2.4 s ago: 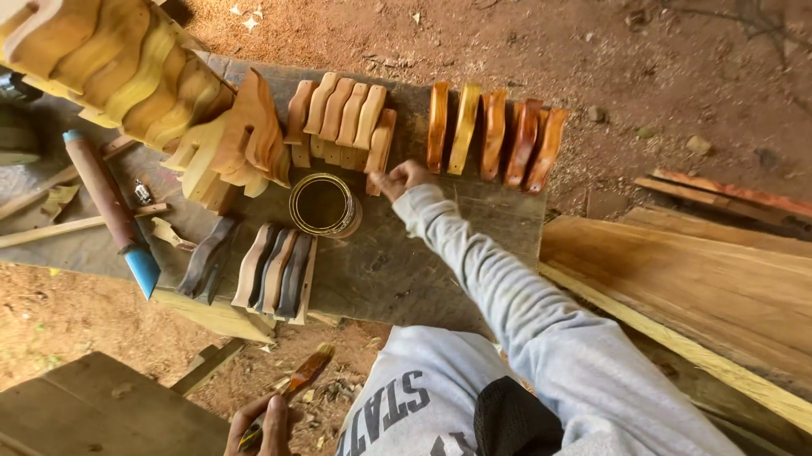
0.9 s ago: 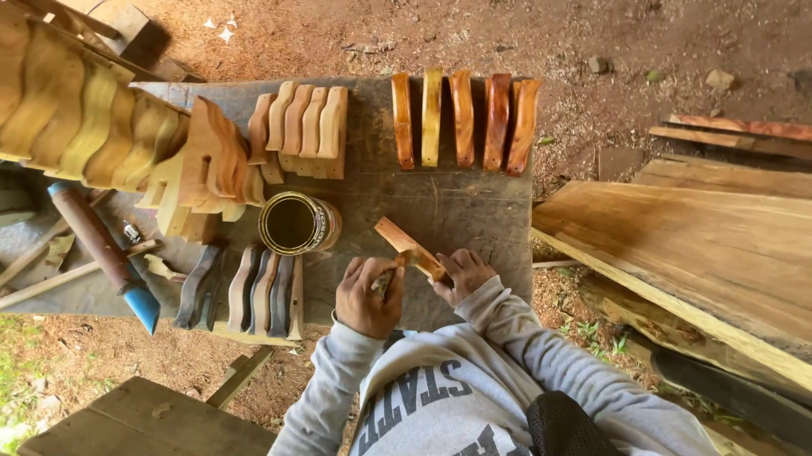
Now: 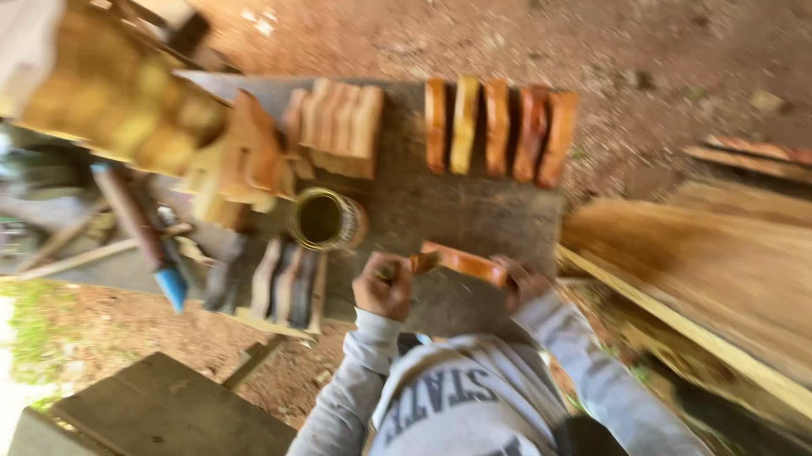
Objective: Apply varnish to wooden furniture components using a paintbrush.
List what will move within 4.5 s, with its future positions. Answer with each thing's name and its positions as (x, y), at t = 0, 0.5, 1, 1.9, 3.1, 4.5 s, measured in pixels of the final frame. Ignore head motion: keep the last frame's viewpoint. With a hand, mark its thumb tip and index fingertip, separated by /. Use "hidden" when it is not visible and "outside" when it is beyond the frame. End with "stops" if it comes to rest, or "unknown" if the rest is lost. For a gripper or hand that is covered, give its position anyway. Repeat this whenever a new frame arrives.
paintbrush: (403, 267) (318, 225) (303, 220) (287, 227) (273, 230) (358, 311)
curved slotted wooden piece: (464, 263) (469, 254) (454, 238) (445, 238) (361, 252) (434, 247)
left hand: (404, 262)/(406, 264) (331, 224)/(325, 219) (308, 211)/(305, 212) (297, 227)/(294, 221) (273, 215)/(263, 236) (345, 315)/(344, 315)
right hand: (501, 265)/(500, 257) (491, 275)/(496, 243) (480, 230)/(476, 217) (454, 229)/(462, 214) (351, 253)/(364, 235) (467, 250)/(471, 218)

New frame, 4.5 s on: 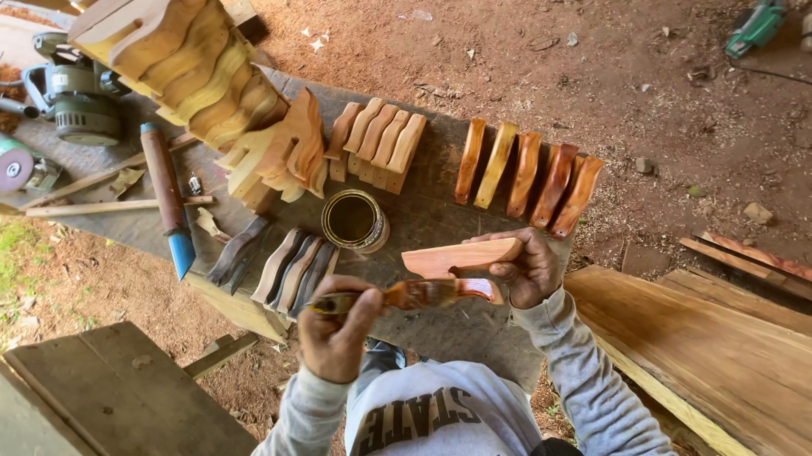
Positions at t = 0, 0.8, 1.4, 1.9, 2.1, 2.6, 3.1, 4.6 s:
paintbrush: (387, 298) (406, 292) (379, 281) (357, 289) (407, 305) (399, 293) (428, 298) (393, 295)
curved slotted wooden piece: (462, 262) (471, 277) (490, 277) (491, 273) (482, 269) (481, 271) (471, 273) (483, 277)
left hand: (375, 298)/(373, 298) (415, 283)/(408, 287) (371, 275)/(369, 279) (348, 290)/(352, 293) (406, 310)/(400, 309) (401, 290)/(393, 291) (431, 299)/(425, 302) (382, 292)/(380, 296)
right hand: (492, 272)/(501, 244) (494, 285)/(497, 255) (520, 276)/(525, 254) (541, 271)/(531, 262) (525, 282)/(511, 260) (521, 280)/(520, 267) (504, 271)/(509, 265) (521, 282)/(508, 274)

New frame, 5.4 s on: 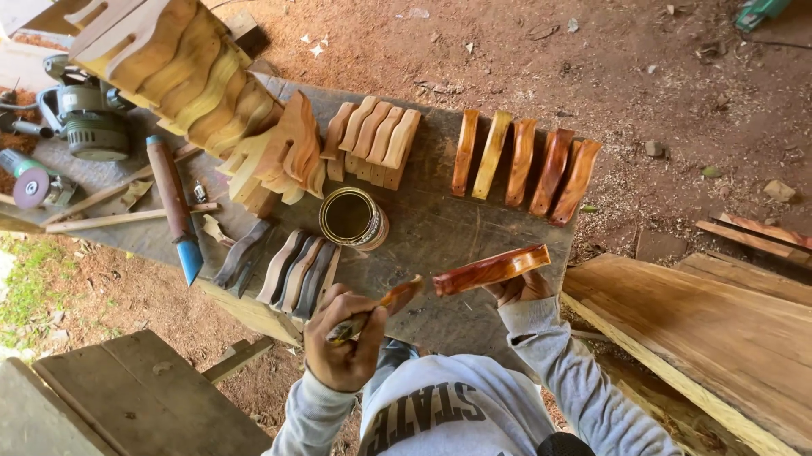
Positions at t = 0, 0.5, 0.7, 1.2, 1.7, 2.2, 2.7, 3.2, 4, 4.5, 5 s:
paintbrush: (377, 310) (388, 300) (366, 302) (406, 325) (377, 316) (370, 306) (356, 320) (412, 307) (413, 291) (405, 289) (385, 292)
curved slotted wooden piece: (491, 270) (491, 272) (490, 273) (487, 262) (492, 262) (487, 268) (487, 266) (459, 276) (461, 273) stops
left hand: (379, 311)/(376, 312) (389, 298)/(383, 303) (366, 299)/(359, 302) (408, 329)/(405, 332) (376, 322)/(371, 330) (359, 325)/(352, 315) (353, 330)/(352, 329) (424, 305)/(421, 316) (407, 293)/(406, 297) (404, 286)/(401, 294) (384, 288)/(385, 294)
right hand: (524, 262)/(503, 256) (530, 266)/(510, 254) (532, 264)/(520, 251) (522, 259)/(505, 257) (524, 257)/(510, 254) (500, 263)/(492, 261) (506, 263)/(498, 258) (494, 268)/(500, 265) (486, 264)/(493, 261) (487, 266)/(495, 264) (499, 262)/(503, 268)

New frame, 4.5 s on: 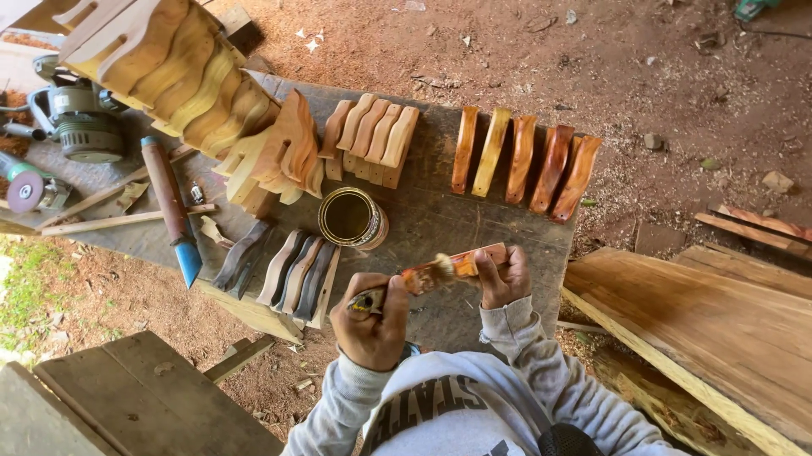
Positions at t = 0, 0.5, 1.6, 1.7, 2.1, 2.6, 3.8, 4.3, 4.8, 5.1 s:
paintbrush: (397, 286) (378, 289) (322, 206) (318, 206) (307, 208) (316, 235) (359, 252) (343, 246) (341, 260) (338, 260)
curved slotted wooden piece: (457, 267) (463, 267) (434, 266) (415, 258) (406, 244) (405, 246) (408, 254) (415, 258) (417, 258) (423, 264)
left hand: (397, 283)/(393, 291) (377, 285)/(378, 291) (324, 199)/(313, 200) (319, 200)/(308, 202) (310, 201)/(298, 205) (319, 247)/(323, 238) (350, 255)/(348, 253) (339, 252)/(338, 251) (332, 253)/(329, 250) (333, 252)/(327, 250)
right hand: (482, 258)/(490, 256) (494, 253)/(500, 259) (454, 303)/(451, 269) (441, 288)/(441, 258) (432, 269)/(424, 244) (429, 272)/(424, 259) (438, 273)/(442, 286) (442, 278)/(444, 290) (446, 283)/(443, 290) (449, 289)/(448, 296)

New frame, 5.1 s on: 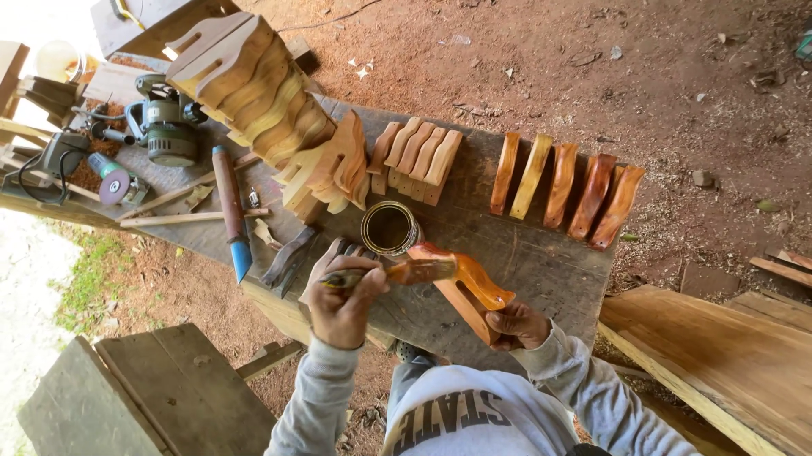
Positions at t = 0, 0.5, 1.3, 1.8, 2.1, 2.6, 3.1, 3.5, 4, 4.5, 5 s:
paintbrush: (388, 274) (397, 298) (390, 293) (401, 305) (384, 306) (480, 331) (462, 323) (443, 321) (439, 304) (429, 307) (441, 328)
curved slotted wooden piece: (462, 289) (466, 290) (473, 299) (460, 293) (461, 275) (476, 268) (481, 264) (482, 269) (472, 258) (468, 264) (468, 267)
left hand: (385, 266)/(379, 264) (399, 303)/(391, 302) (393, 296)/(388, 295) (402, 309)/(396, 308) (384, 313)/(375, 299) (498, 349)/(488, 348) (474, 340)/(471, 336) (449, 325)/(448, 324) (436, 302)/(429, 306) (432, 304)/(427, 308) (444, 324)/(441, 329)
right hand: (486, 316)/(485, 324) (489, 327)/(477, 317) (484, 315)/(466, 294) (492, 325)/(472, 308) (477, 316)/(466, 296) (480, 291)/(488, 294) (483, 289)/(495, 294) (487, 298)/(497, 296) (493, 294)/(505, 267) (494, 297)/(501, 270) (496, 300)/(502, 273)

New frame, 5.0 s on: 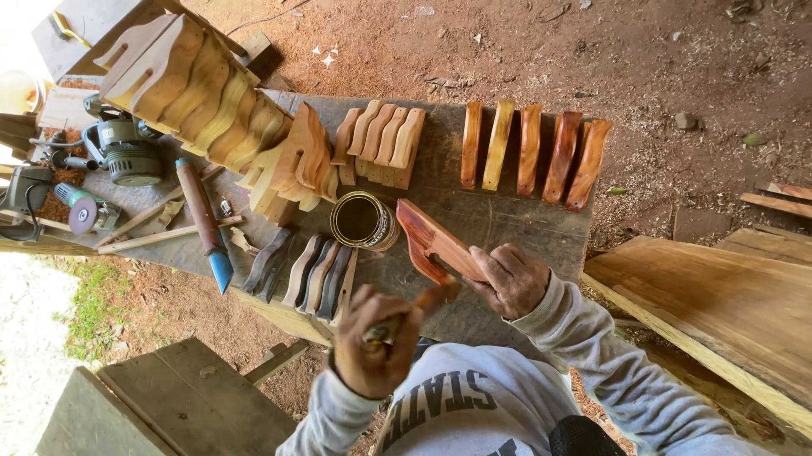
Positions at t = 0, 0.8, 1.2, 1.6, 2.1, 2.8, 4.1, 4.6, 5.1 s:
paintbrush: (411, 313) (367, 288) (401, 297) (424, 318) (451, 321) (442, 316) (446, 330) (442, 328) (428, 324)
curved slotted wooden piece: (439, 246) (487, 273) (484, 273) (477, 295) (475, 288) (474, 287) (477, 280) (478, 272) (489, 256)
left hand: (414, 309)/(410, 314) (358, 287)/(361, 287) (392, 290)/(397, 294) (428, 330)/(434, 323) (464, 327)/(463, 321) (452, 327)/(454, 317) (458, 352)/(452, 333) (446, 346)/(443, 335) (433, 338)/(426, 330)
right hand: (473, 275)/(473, 247) (479, 269)/(490, 245) (486, 269)/(491, 249) (483, 299)/(484, 281) (475, 301)/(478, 288) (474, 303)/(475, 291) (481, 284)/(486, 268) (486, 266)/(494, 252) (499, 250)/(512, 244)

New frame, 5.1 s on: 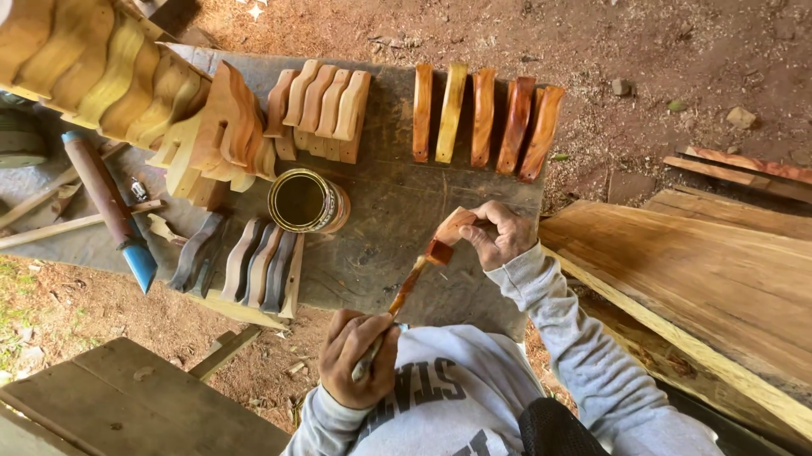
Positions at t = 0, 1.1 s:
paintbrush: (391, 313) (368, 296)
left hand: (396, 327)/(390, 321) (358, 303)/(358, 306)
right hand: (460, 228)/(472, 221) (451, 237)/(464, 238)

